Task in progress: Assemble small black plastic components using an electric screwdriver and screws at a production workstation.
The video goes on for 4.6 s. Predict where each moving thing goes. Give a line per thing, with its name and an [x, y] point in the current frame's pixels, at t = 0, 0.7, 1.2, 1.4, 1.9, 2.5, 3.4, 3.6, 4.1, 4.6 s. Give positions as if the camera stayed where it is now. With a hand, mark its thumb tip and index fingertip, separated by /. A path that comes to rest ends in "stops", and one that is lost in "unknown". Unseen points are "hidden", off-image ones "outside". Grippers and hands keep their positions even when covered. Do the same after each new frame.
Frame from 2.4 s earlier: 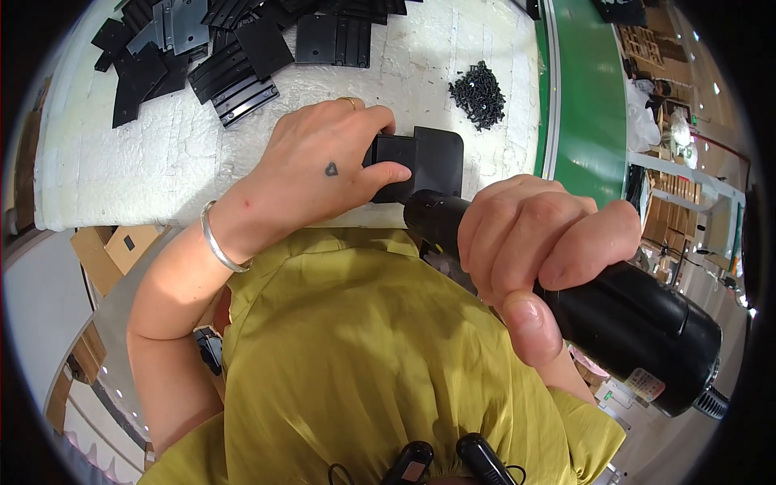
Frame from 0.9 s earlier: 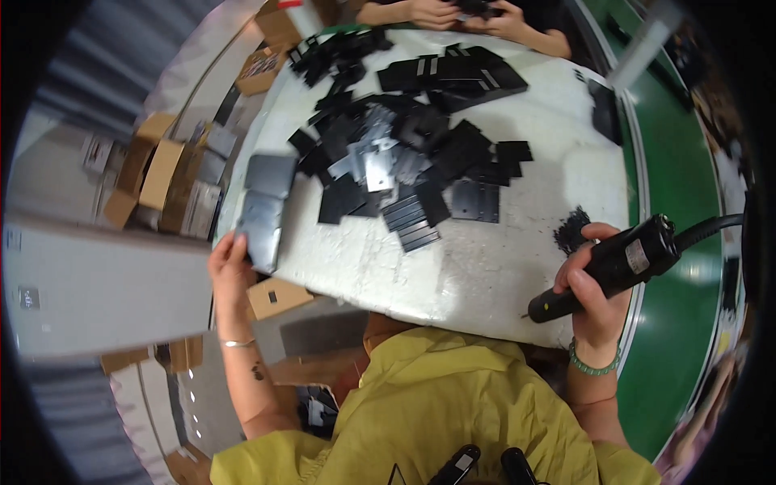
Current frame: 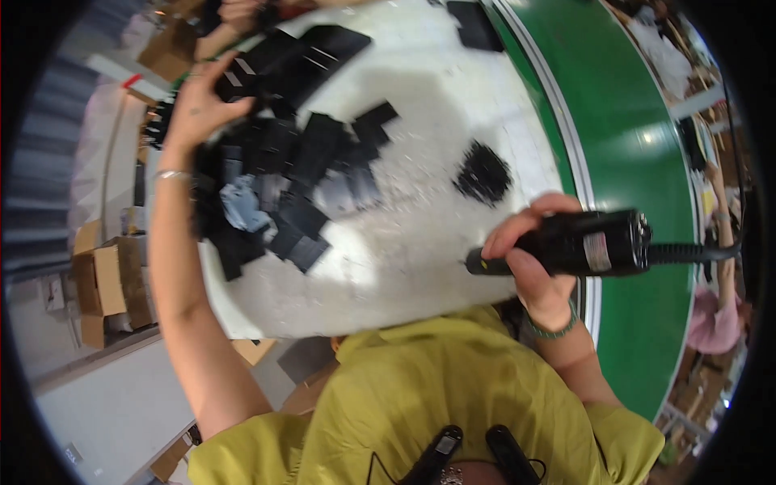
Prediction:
black electric screwdriver: [564, 245] [548, 103] [621, 202] [614, 233] [578, 278] [596, 266] [582, 264] [581, 269] [559, 281] [491, 308]
black plastic base plate: [255, 67] [423, 268] [419, 270] stops
small black cover plate: [332, 194] [332, 194] [332, 194] [332, 194] [332, 194] [318, 194] [418, 273] [417, 271] [415, 264] [415, 264]
small black screw: hidden hidden [459, 206] [456, 218] [427, 242] [451, 243] [466, 256] [467, 259] [442, 273] hidden
left hand: [244, 103]/[237, 55] [413, 300]/[422, 233] [449, 209]/[455, 196] [454, 220]/[453, 211] [429, 224]/[424, 194] [323, 202]/[319, 176] [413, 268]/[417, 248] [412, 267]/[415, 248] [420, 273]/[403, 219] [431, 275]/[414, 243]
right hand: [509, 255]/[537, 199] [509, 102]/[514, 69] [636, 197]/[652, 110] [634, 254]/[674, 170] [564, 307]/[628, 240] [605, 286]/[656, 209] [624, 285]/[653, 229] [626, 289]/[652, 233] [599, 312]/[631, 245] [509, 324]/[541, 243]

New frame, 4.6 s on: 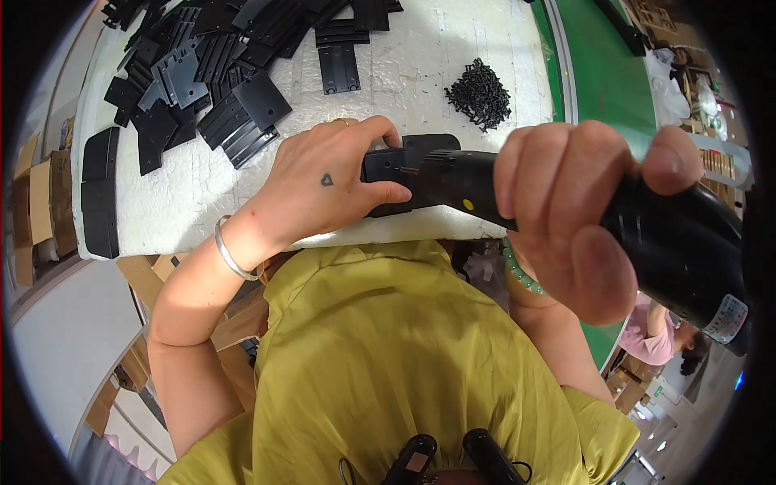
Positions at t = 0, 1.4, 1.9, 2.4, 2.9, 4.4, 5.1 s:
black electric screwdriver: [582, 212] [487, 202] [477, 190] [462, 185] [501, 182] [655, 144] [616, 238]
small black screw: hidden hidden hidden hidden hidden [481, 88] [414, 171]
left hand: [400, 190]/[386, 147] [398, 182]/[387, 151] [390, 189]/[392, 152] [391, 187]/[395, 150] [390, 182]/[388, 153] [471, 112]/[459, 92] [389, 150]/[373, 63]
right hand: [603, 244]/[680, 133] [455, 219]/[504, 110] [479, 216]/[504, 110] [472, 212]/[501, 110] [501, 200]/[543, 120] [684, 145]/[704, 99] [630, 285]/[697, 228]

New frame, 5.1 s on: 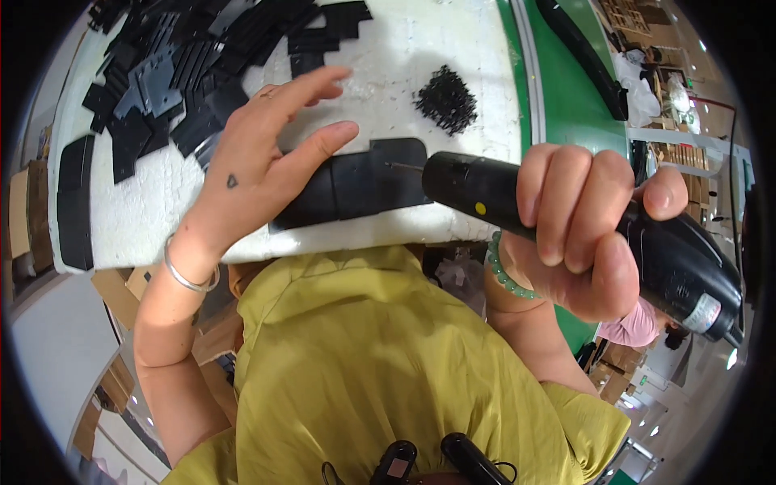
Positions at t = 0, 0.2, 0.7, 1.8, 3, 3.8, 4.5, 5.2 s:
black electric screwdriver: [588, 221] [534, 289] [486, 293] [467, 123] [449, 141] [478, 118] [605, 185] [589, 136]
black plastic base plate: [352, 186] [360, 179] [363, 182] [339, 90] [74, 201] hidden hidden hidden
black plastic base plate: hidden hidden hidden outside outside outside outside [375, 173]
small black cover plate: [353, 186] [356, 178] [357, 184] [318, 109] [71, 214] hidden hidden hidden
small black screw: [388, 165] [344, 221] hidden hidden hidden hidden hidden hidden
left hand: [361, 152]/[348, 67] [354, 189]/[345, 134] [355, 192]/[344, 148] [336, 119]/[308, 62] [71, 243]/[76, 237] [97, 293]/[88, 284] outside [346, 216]/[369, 127]
right hand: [606, 265]/[668, 203] [518, 333]/[606, 270] [431, 314]/[512, 274] [401, 155]/[430, 63] [413, 137]/[414, 74] [443, 119]/[437, 59] [602, 175]/[605, 133] [575, 113]/[587, 89]

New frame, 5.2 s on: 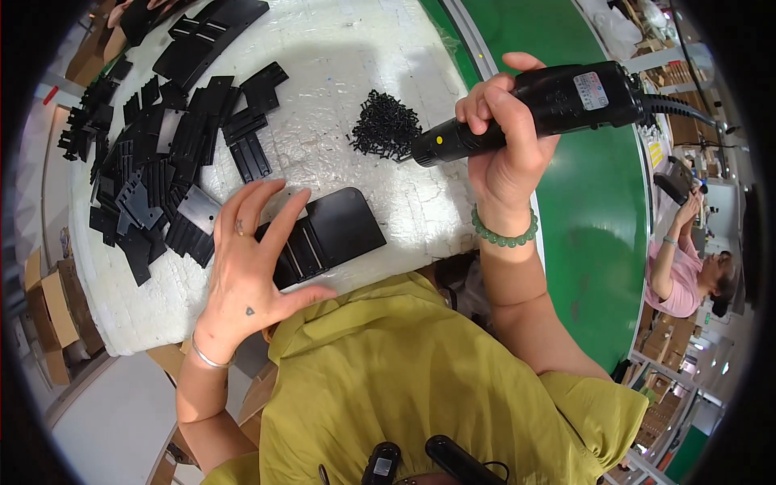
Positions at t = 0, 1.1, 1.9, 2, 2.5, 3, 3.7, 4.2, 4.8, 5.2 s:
black electric screwdriver: [527, 112] [570, 179] [544, 174] [545, 179] [497, 189] [498, 188] [419, 230] [263, 301] [221, 302] [233, 295]
black plastic base plate: [306, 246] [293, 256] [293, 256] [293, 256] [293, 256] [293, 256] [287, 256] [294, 255] stops
small black cover plate: [250, 159] [250, 159] [244, 168] [225, 150] [292, 244] [293, 250] [293, 247] [298, 240] stops
small black screw: hidden [386, 163] [341, 186] [348, 187] [332, 218] [340, 217] [283, 254] hidden hidden hidden
left hand: [317, 274]/[303, 195] [390, 169]/[391, 157] [254, 146]/[230, 122] [239, 155]/[231, 125] [304, 242]/[294, 216] [291, 238]/[295, 216] [293, 244]/[272, 200] [311, 240]/[295, 214] stops
right hand: [498, 93]/[506, 55] [591, 204]/[644, 112] [570, 166]/[597, 54] [570, 171]/[597, 61] [555, 191]/[575, 94] [557, 193]/[571, 99] [485, 257]/[487, 118] [264, 287]/[202, 203] [221, 315]/[214, 255] [228, 294]/[217, 233]

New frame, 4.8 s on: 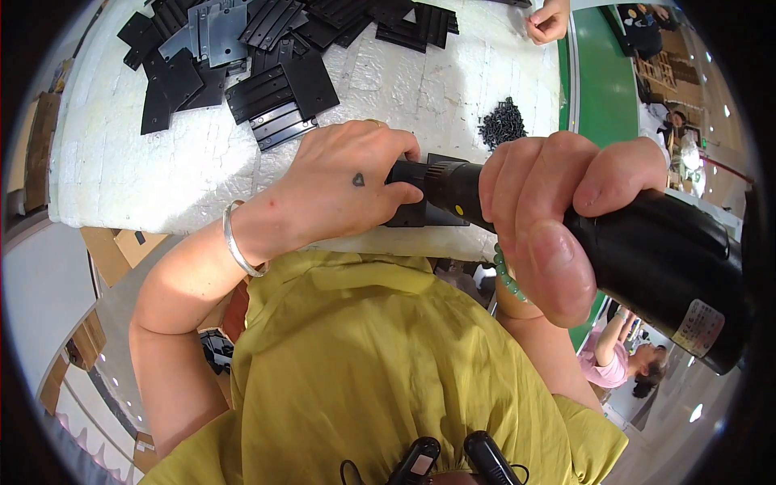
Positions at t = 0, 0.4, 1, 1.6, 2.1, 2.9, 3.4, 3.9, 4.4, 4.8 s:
black electric screwdriver: [582, 230] [593, 231] [615, 114] [666, 239] [639, 278] [564, 313] [566, 321] [591, 213] [538, 229] [433, 137]
black plastic base plate: [407, 194] [412, 193] [422, 190] [424, 195] [424, 195] [412, 191] [415, 188] [498, 166] [396, 234] [285, 159]
small black cover plate: [406, 184] [407, 181] [411, 191] [415, 201] [415, 201] [412, 189] [415, 185] [480, 189] [392, 261] [280, 187]
small black screw: hidden hidden hidden [533, 160] [519, 187] hidden hidden hidden hidden hidden
left hand: [413, 188]/[403, 159] [414, 189]/[409, 158] [425, 168]/[428, 134] [490, 162]/[494, 150] [435, 160]/[475, 108] [409, 199]/[399, 156] [409, 194]/[398, 153] [479, 212]/[464, 126] [173, 171]/[276, 215] [190, 221]/[209, 172]
right hand: [528, 238]/[599, 188] [552, 221]/[606, 174] [593, 88]/[606, 76] [685, 265]/[713, 238] [632, 334]/[680, 304] [507, 354]/[579, 315] [503, 346]/[569, 315] [508, 233]/[568, 142] [429, 298]/[472, 194] [367, 249]/[370, 139]

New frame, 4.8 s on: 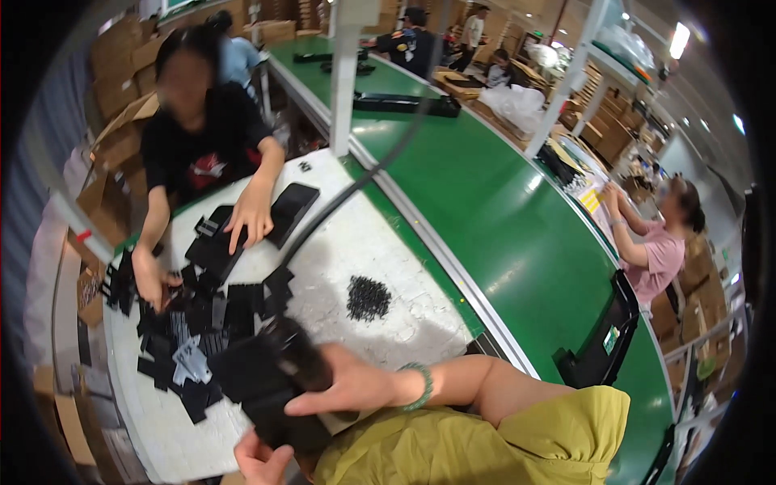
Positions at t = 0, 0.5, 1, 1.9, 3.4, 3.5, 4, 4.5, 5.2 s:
black electric screwdriver: [297, 354] [404, 315] [425, 320] [477, 246] [475, 253] [472, 258] [420, 301] [372, 329] [364, 335]
black plastic base plate: [269, 394] [160, 435] [165, 425] stops
small black cover plate: [274, 406] [159, 438] [163, 426] stops
black plastic assembly with cover: [289, 212] [289, 212] [289, 204] [350, 369] [358, 368] [358, 368] [358, 368] [359, 364] [363, 361]
small black screw: hidden hidden hidden hidden [387, 286] [387, 289] [346, 332] hidden hidden
left hand: [246, 437]/[245, 416] [148, 438]/[127, 432] [298, 225]/[280, 187] [334, 401]/[329, 353] [386, 299]/[384, 291] [388, 301]/[385, 295] [342, 348]/[319, 315] [366, 362]/[346, 349] [366, 361]/[349, 349]
right hand: [295, 408]/[283, 369] [358, 344]/[357, 307] [377, 340]/[383, 304] [462, 245]/[463, 215] [485, 250]/[490, 203] [485, 261]/[491, 215] [430, 318]/[423, 269] [364, 347]/[359, 299] [350, 356]/[352, 318]

